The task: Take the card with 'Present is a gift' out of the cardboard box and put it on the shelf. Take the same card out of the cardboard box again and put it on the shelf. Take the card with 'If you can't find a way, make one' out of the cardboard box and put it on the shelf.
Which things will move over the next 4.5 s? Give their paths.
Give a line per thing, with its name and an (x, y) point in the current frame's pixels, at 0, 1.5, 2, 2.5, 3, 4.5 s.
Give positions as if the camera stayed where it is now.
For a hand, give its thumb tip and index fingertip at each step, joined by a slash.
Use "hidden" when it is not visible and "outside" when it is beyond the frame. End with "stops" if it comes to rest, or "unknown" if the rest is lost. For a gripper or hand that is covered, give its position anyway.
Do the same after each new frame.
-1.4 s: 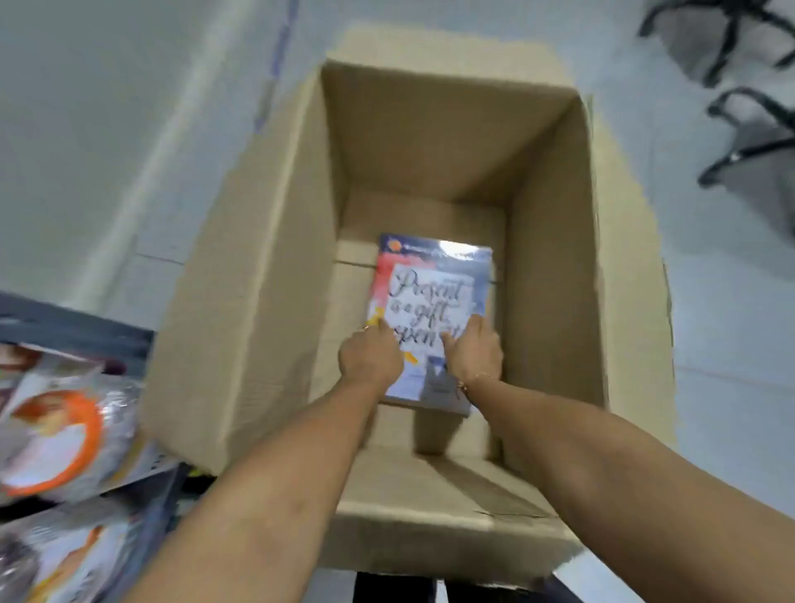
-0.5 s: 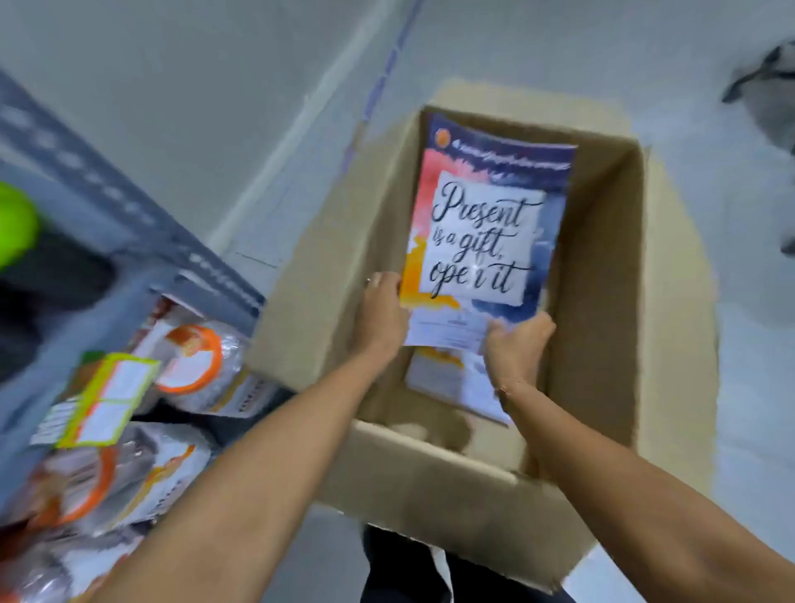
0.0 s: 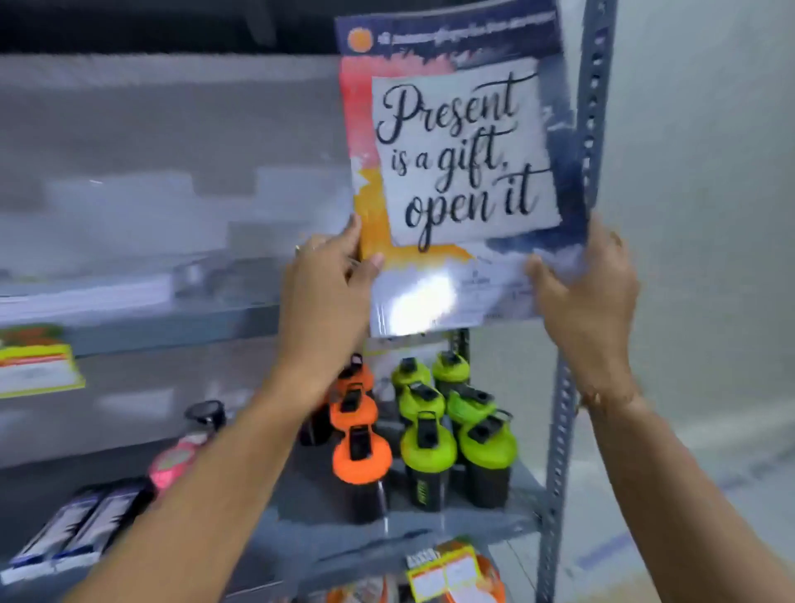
'Present is a gift' booklet: hidden outside outside (452, 182) (417, 251) hidden
left hand: (376, 253)/(372, 231) outside outside (359, 234)/(352, 231) (349, 241)/(350, 238) (672, 575)/(676, 534)
right hand: (536, 256)/(575, 215) outside outside (524, 250)/(553, 227) (507, 233)/(497, 218) outside

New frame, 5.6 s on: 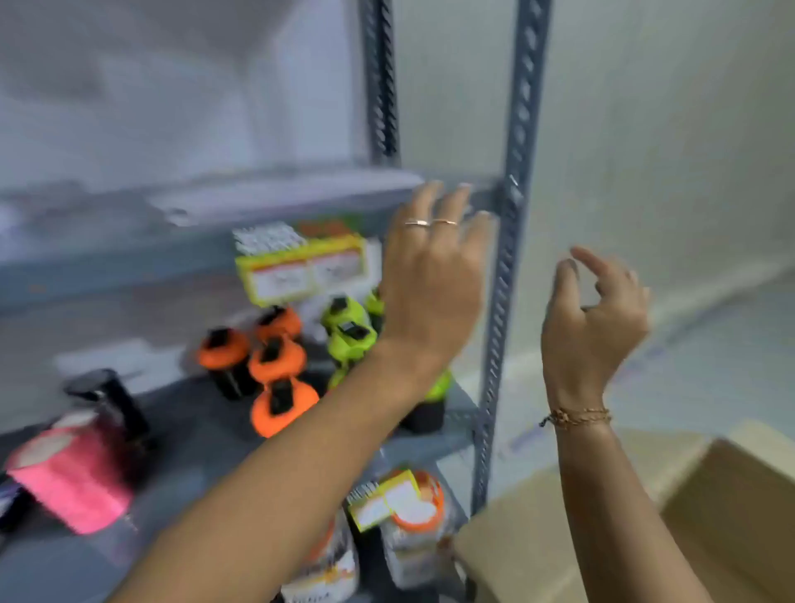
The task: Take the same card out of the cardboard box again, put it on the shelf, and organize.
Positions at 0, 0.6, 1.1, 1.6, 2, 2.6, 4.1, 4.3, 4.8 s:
'If you can't find a way' booklet: hidden outside outside (609, 413) (245, 50) (265, 154) (271, 138) stops
left hand: (458, 245)/(472, 227) outside outside (464, 401)/(441, 335) (183, 125)/(159, 154) (147, 172)/(173, 171) (217, 204)/(200, 173) (218, 205)/(202, 172) (219, 201)/(198, 166)
right hand: (571, 263)/(570, 249) outside outside (652, 435)/(673, 449) (391, 94)/(374, 88) (362, 127)/(365, 124) (384, 167)/(385, 148) stops

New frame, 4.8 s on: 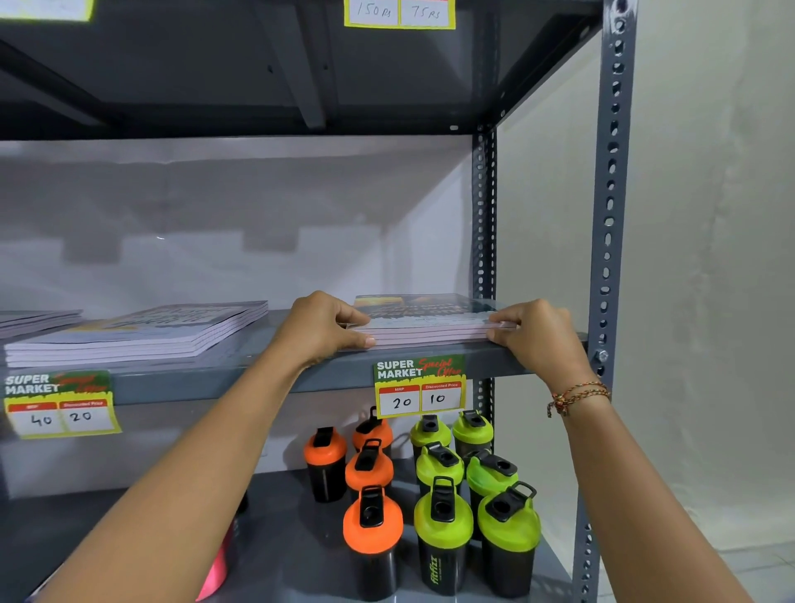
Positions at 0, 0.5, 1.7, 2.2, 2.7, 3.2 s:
left hand: (374, 343)/(363, 317) (371, 339)/(349, 319) (365, 330)/(349, 321) (358, 336)/(339, 316) (353, 338)/(336, 317) (376, 330)/(367, 310)
right hand: (491, 327)/(495, 313) (483, 329)/(486, 314) (495, 317)/(485, 311) (479, 332)/(486, 312) (482, 329)/(490, 330) (470, 322)/(474, 313)

